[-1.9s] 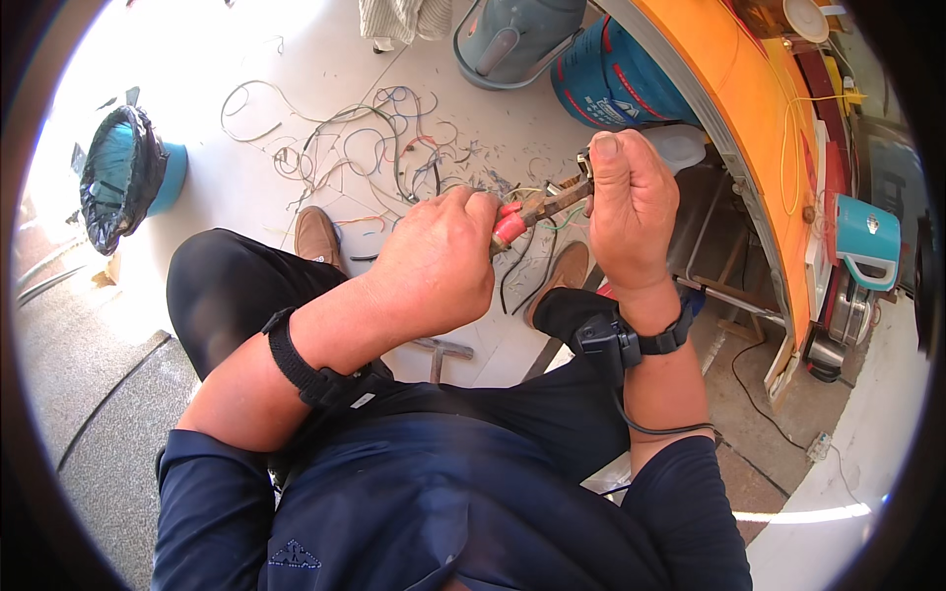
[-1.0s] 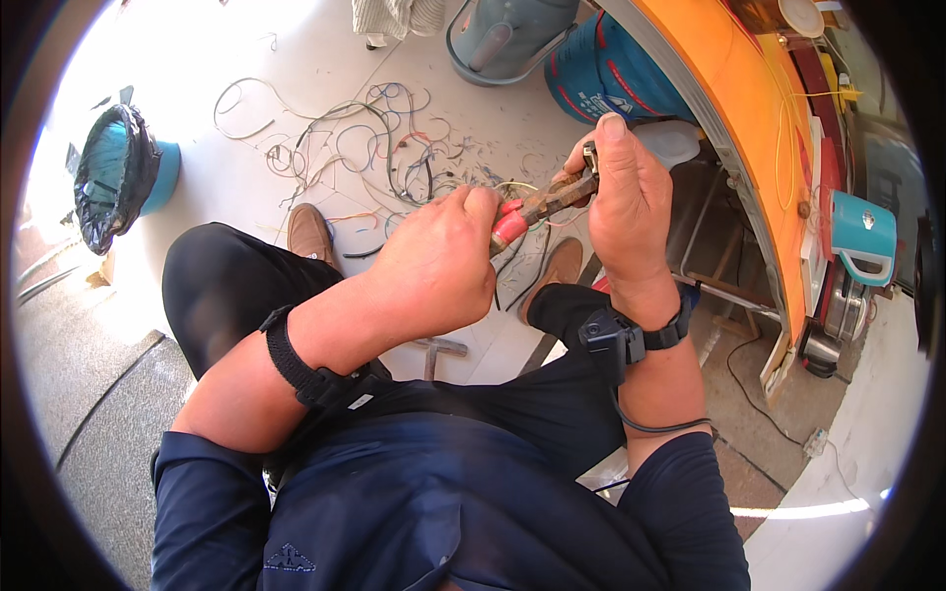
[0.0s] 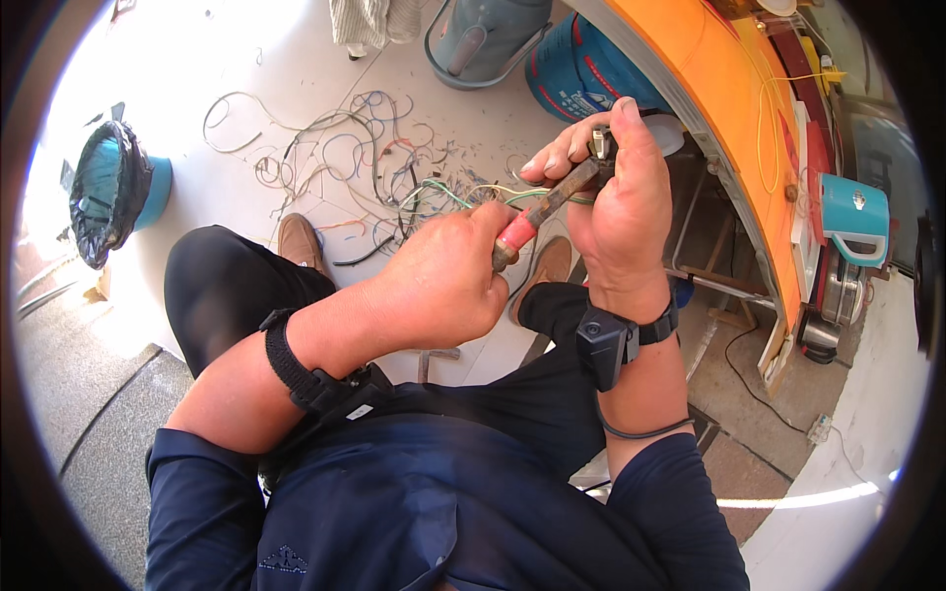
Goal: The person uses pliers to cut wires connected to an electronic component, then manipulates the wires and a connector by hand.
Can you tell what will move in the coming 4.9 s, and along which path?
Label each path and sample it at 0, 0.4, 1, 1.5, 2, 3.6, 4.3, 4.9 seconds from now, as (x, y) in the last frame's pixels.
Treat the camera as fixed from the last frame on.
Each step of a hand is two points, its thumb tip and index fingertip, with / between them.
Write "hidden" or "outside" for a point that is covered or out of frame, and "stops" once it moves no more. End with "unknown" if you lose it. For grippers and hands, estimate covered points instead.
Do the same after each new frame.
red-handled pliers: (520, 230) (526, 239) (530, 250) (529, 243) (502, 209) (468, 180) (464, 187) (469, 212)
black connector with colored wires: (600, 157) (606, 159) (612, 166) (601, 156) (563, 113) (562, 121) (560, 133) (570, 147)
left hand: (475, 272)/(498, 238) (490, 284)/(515, 268) (497, 305)/(542, 293) (499, 311)/(550, 289) (485, 269)/(520, 246) (438, 217)/(462, 159) (422, 224)/(449, 181) (442, 243)/(460, 226)
right hand: (636, 99)/(581, 150) (641, 101)/(582, 150) (644, 99)/(594, 158) (666, 102)/(576, 126) (543, 161)/(579, 111) (566, 146)/(564, 132) (575, 152)/(569, 133) (611, 148)/(568, 149)

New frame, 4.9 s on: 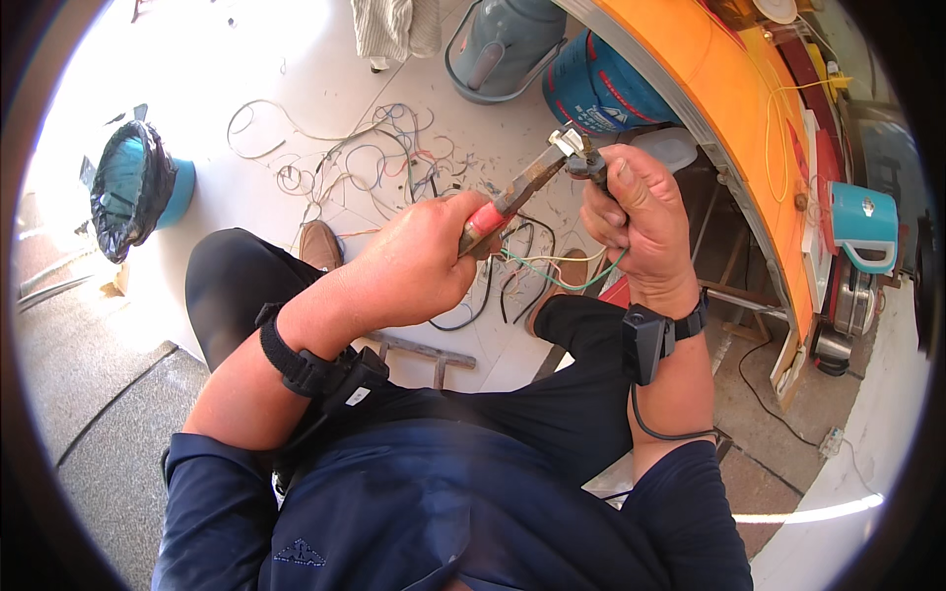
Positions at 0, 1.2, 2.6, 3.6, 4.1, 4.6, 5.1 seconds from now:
red-handled pliers: (488, 220) (504, 217) (497, 195) (509, 220) (527, 253) (542, 277) (558, 290)
black connector with colored wires: (582, 158) (608, 135) (566, 127) (596, 172) (613, 200) (625, 201) (630, 204)
left hand: (461, 249)/(478, 233) (472, 259)/(517, 220) (456, 230)/(485, 179) (464, 235)/(485, 203) (480, 276)/(506, 249) (505, 309)/(524, 301) (526, 346)/(570, 335)
right hand: (620, 158)/(580, 160) (642, 149)/(589, 145) (574, 171)/(575, 126) (577, 130)/(593, 168) (632, 116)/(614, 166) (657, 117)/(625, 160) (680, 122)/(635, 164)

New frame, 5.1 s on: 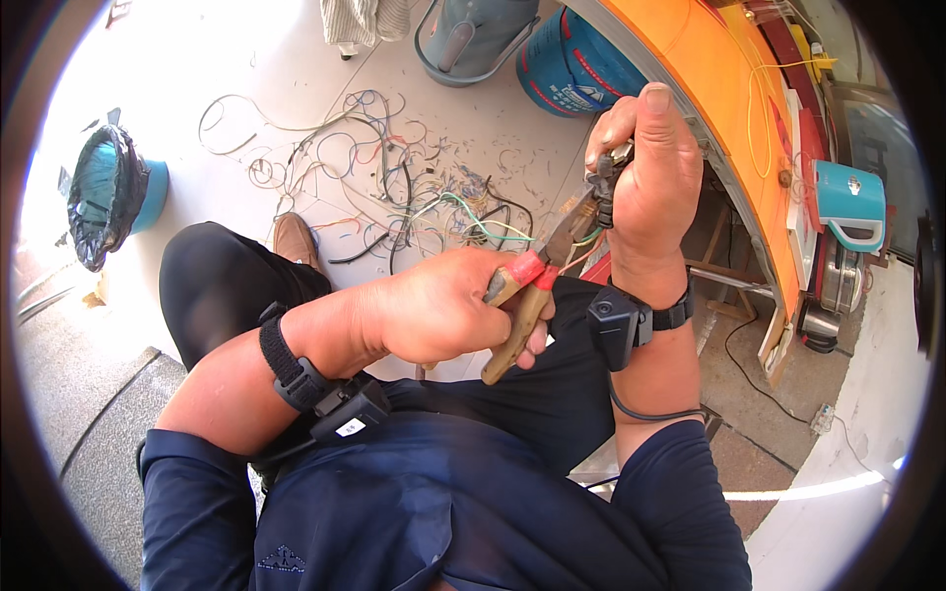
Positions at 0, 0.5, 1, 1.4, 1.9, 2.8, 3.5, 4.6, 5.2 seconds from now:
red-handled pliers: (534, 270) (538, 284) (502, 232) (476, 213) (488, 129) (464, 127) (470, 107) (456, 146) (455, 206)
black connector with colored wires: (606, 177) (619, 191) (570, 154) (599, 154) (528, 174) (527, 185) (542, 171) (559, 167) (559, 186)
left hand: (502, 330)/(548, 317) (503, 358)/(561, 339) (475, 285)/(509, 266) (447, 250)/(469, 223) (539, 207)/(505, 156) (507, 148)/(523, 176) (523, 174)/(494, 128) (470, 195)/(467, 176) (400, 217)/(442, 185)
right hand: (657, 90)/(610, 136) (660, 84)/(634, 148) (583, 97)/(560, 108) (619, 97)/(595, 119) (536, 119)/(536, 149) (568, 128)/(542, 152) (553, 126)/(538, 162) (577, 120)/(562, 140) (556, 148)/(576, 163)

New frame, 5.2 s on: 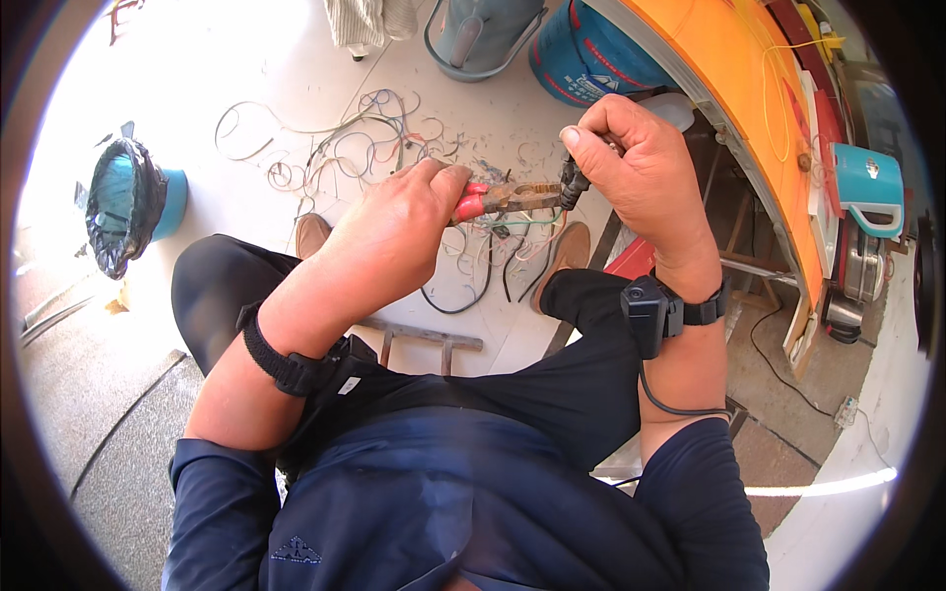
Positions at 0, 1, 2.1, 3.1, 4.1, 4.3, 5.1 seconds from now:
red-handled pliers: (471, 201) (473, 214) (510, 262) (477, 204) (458, 188) (458, 187) (462, 208)
black connector with colored wires: (573, 177) (560, 176) (596, 161) (539, 95) (573, 140) (593, 150) (631, 142)
left hand: (417, 215)/(457, 180) (427, 221)/(440, 208) (488, 291)/(509, 292) (453, 229)/(458, 221) (440, 188)/(431, 178) (431, 197)/(437, 182) (441, 238)/(463, 212)
right hand: (568, 138)/(589, 153) (535, 151)/(557, 158) (612, 72)/(584, 122) (564, 145)/(559, 183) (530, 137)/(562, 153) (581, 134)/(573, 147) (675, 107)/(619, 130)

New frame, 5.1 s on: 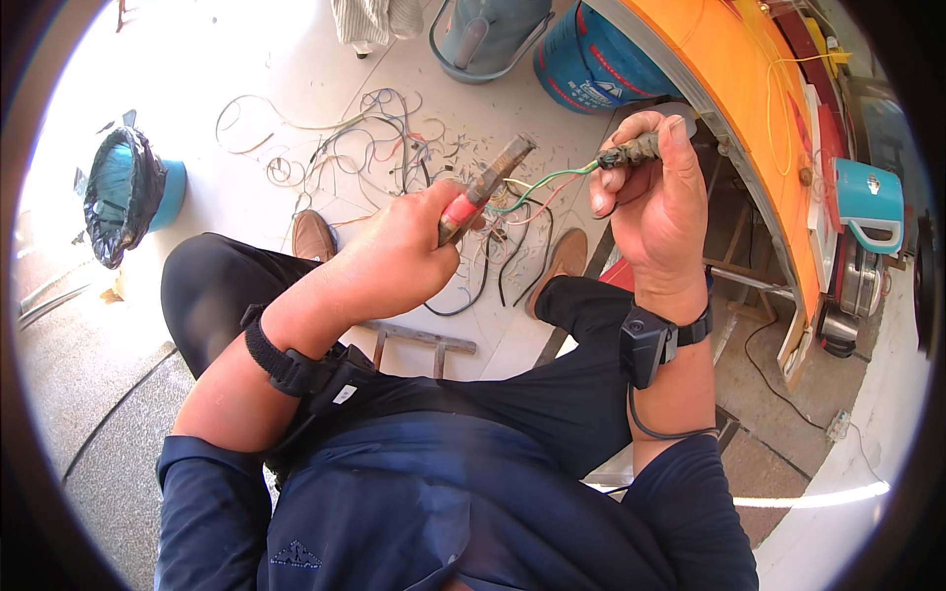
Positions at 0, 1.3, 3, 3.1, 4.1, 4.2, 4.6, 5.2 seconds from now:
red-handled pliers: (461, 211) (476, 203) (474, 193) (472, 193) (456, 183) (455, 187) (462, 190) (464, 200)
black connector with colored wires: (634, 151) (589, 165) (574, 159) (575, 159) (562, 157) stops
left hand: (439, 241)/(462, 215) (445, 207)/(452, 185) (436, 206)/(452, 176) (431, 207)/(453, 173) (410, 203)/(435, 170) (409, 210)/(437, 174) (416, 207)/(435, 183) (417, 209)/(431, 196)
right hand: (680, 118)/(622, 139) (566, 122)/(588, 174) (562, 112)/(579, 165) (560, 111)/(578, 165) (542, 113)/(561, 158) (539, 112)/(565, 153) (525, 123)/(562, 155) (527, 134)/(548, 163)

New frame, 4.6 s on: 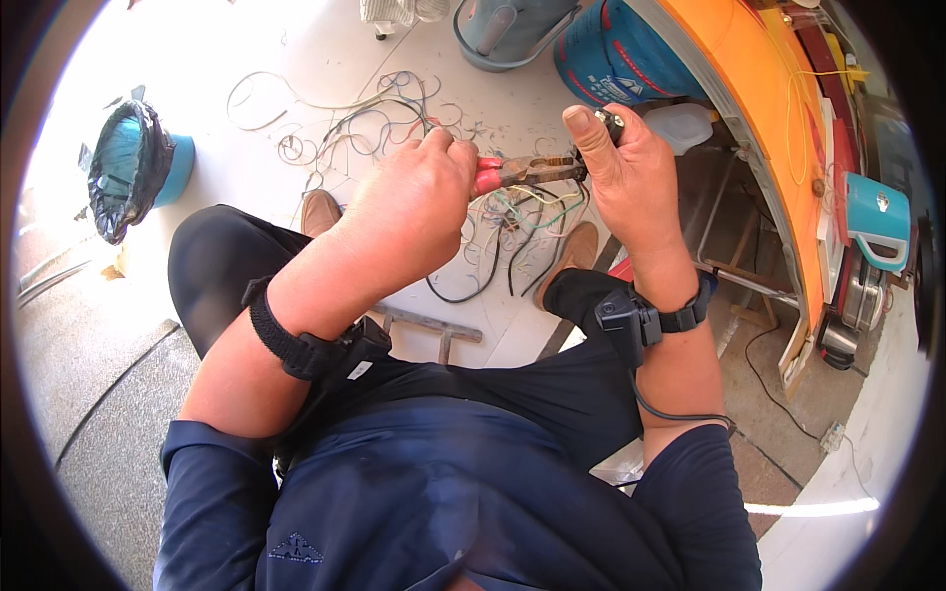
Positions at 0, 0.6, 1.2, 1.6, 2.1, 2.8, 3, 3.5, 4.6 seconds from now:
red-handled pliers: (486, 174) (488, 184) (508, 232) (498, 228) (494, 209) (483, 223) (465, 227) (458, 154) (224, 193)
black connector with colored wires: (594, 143) (595, 145) (630, 163) (624, 164) (626, 172) (636, 183) (710, 173) (618, 145) (579, 134)
left hand: (438, 188)/(459, 165) (439, 191)/(455, 178) (484, 250)/(498, 253) (478, 240)/(492, 239) (467, 209)/(481, 201) (459, 234)/(475, 235) (456, 250)/(454, 239) (463, 198)/(470, 172) (230, 200)/(225, 194)
right hand: (559, 111)/(590, 145) (560, 122)/(577, 153) (643, 104)/(619, 167) (652, 104)/(606, 143) (630, 133)/(613, 167) (661, 148)/(615, 178) (743, 146)/(687, 169) (650, 109)/(599, 133) (602, 110)/(572, 115)

